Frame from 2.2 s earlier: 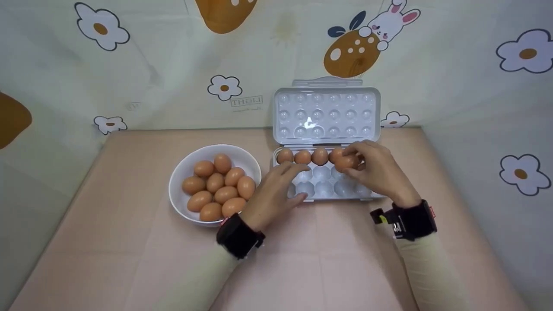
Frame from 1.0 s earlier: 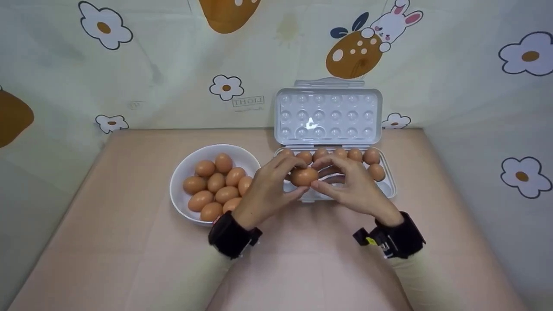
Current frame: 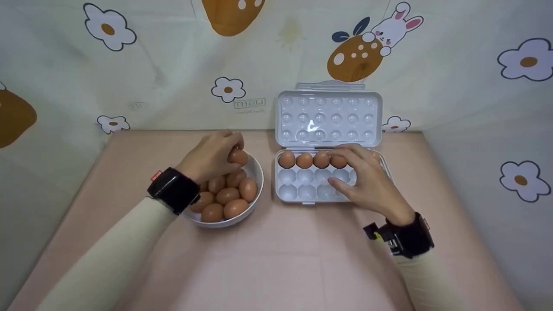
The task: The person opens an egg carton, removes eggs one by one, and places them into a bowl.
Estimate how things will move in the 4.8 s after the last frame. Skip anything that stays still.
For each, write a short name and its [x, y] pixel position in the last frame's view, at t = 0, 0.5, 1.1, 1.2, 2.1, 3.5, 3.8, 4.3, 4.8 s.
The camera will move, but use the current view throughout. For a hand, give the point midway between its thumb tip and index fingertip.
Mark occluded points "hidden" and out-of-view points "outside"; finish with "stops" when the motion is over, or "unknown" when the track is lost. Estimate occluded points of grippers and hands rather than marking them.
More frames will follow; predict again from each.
brown egg: hidden hidden hidden hidden hidden [374, 175] [374, 175] [374, 174] [364, 167]
left hand: [237, 161] [236, 164] [240, 164] [240, 164] [254, 164] [309, 201] [308, 200] [307, 200] [307, 191]
right hand: [324, 170] [324, 171] [324, 172] [324, 172] [356, 163] [370, 183] [370, 183] [374, 183] [356, 172]

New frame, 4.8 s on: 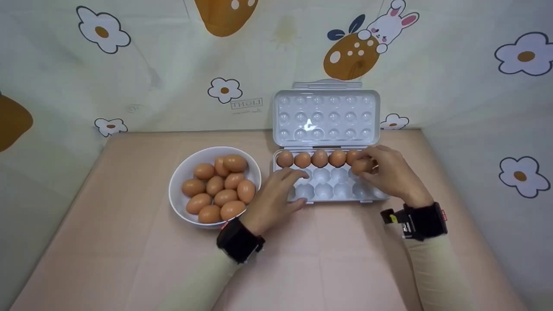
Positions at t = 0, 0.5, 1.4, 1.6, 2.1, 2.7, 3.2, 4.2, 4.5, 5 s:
brown egg: [362, 166] [324, 172] [292, 176] [273, 169] [229, 164] [216, 174] [219, 179] stops
left hand: [305, 191] [304, 184] [293, 178] [276, 171] [229, 170] [216, 179] [225, 182] [231, 177] [244, 176] [267, 188]
right hand: [354, 170] [320, 174] [309, 177] [313, 174] [318, 169] [319, 169] [318, 170] [316, 169] [311, 165] [288, 158]

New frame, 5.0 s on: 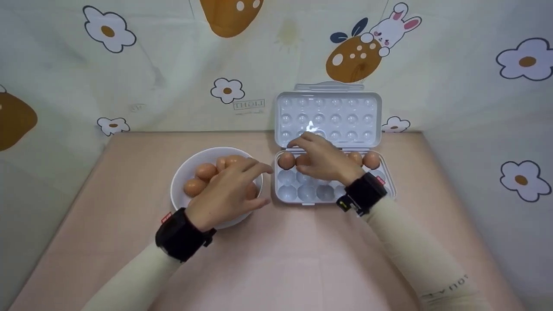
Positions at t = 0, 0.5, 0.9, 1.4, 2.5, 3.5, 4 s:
brown egg: [286, 161] [285, 160] [284, 161] [284, 161] [292, 176] [267, 172] [237, 168]
left hand: [268, 189] [277, 196] [276, 198] [276, 197] [282, 179] [267, 177] [236, 174]
right hand: [290, 159] [278, 161] [281, 168] [280, 166] [290, 177] [297, 170] [310, 165]

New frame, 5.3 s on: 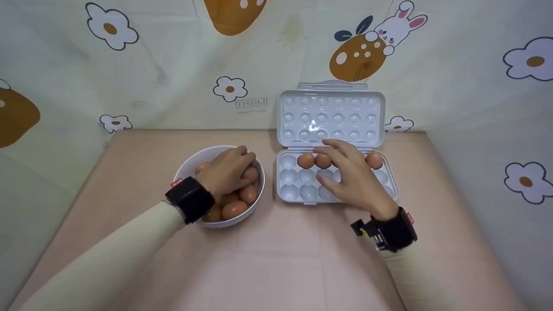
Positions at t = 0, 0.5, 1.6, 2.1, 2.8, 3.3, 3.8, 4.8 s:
brown egg: [306, 161] [306, 161] [306, 161] [303, 160] [304, 160] [311, 159] [312, 177] [287, 178]
left hand: [250, 176] [252, 174] [297, 202] [297, 205] [295, 199] [293, 189] [298, 185] [284, 182]
right hand: [313, 165] [314, 165] [303, 161] [301, 170] [303, 166] [305, 163] [307, 179] [306, 183]

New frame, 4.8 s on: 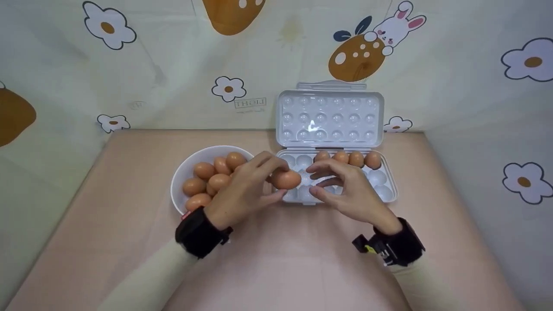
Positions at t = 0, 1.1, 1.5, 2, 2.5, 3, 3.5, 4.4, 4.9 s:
brown egg: [286, 179] [208, 194] stops
left hand: [283, 183] [204, 197] [204, 194] [205, 193] [221, 190] [257, 191] [291, 200] [301, 207] [300, 205]
right hand: [305, 183] [316, 173] [316, 175] [317, 174] [322, 170] [323, 161] [315, 160] [317, 167] [319, 167]

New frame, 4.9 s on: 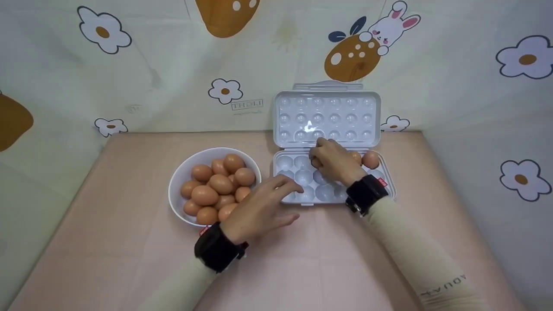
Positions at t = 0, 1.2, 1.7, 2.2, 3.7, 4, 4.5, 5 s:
brown egg: [317, 161] [306, 179] [302, 183] [273, 167] [210, 163] [211, 164] stops
left hand: [297, 206] [300, 186] [301, 186] [270, 170] [210, 166] [210, 168] [212, 168] [218, 158]
right hand: [316, 168] [301, 181] [298, 184] [309, 174] [316, 168] [315, 168] [316, 168] [324, 164]

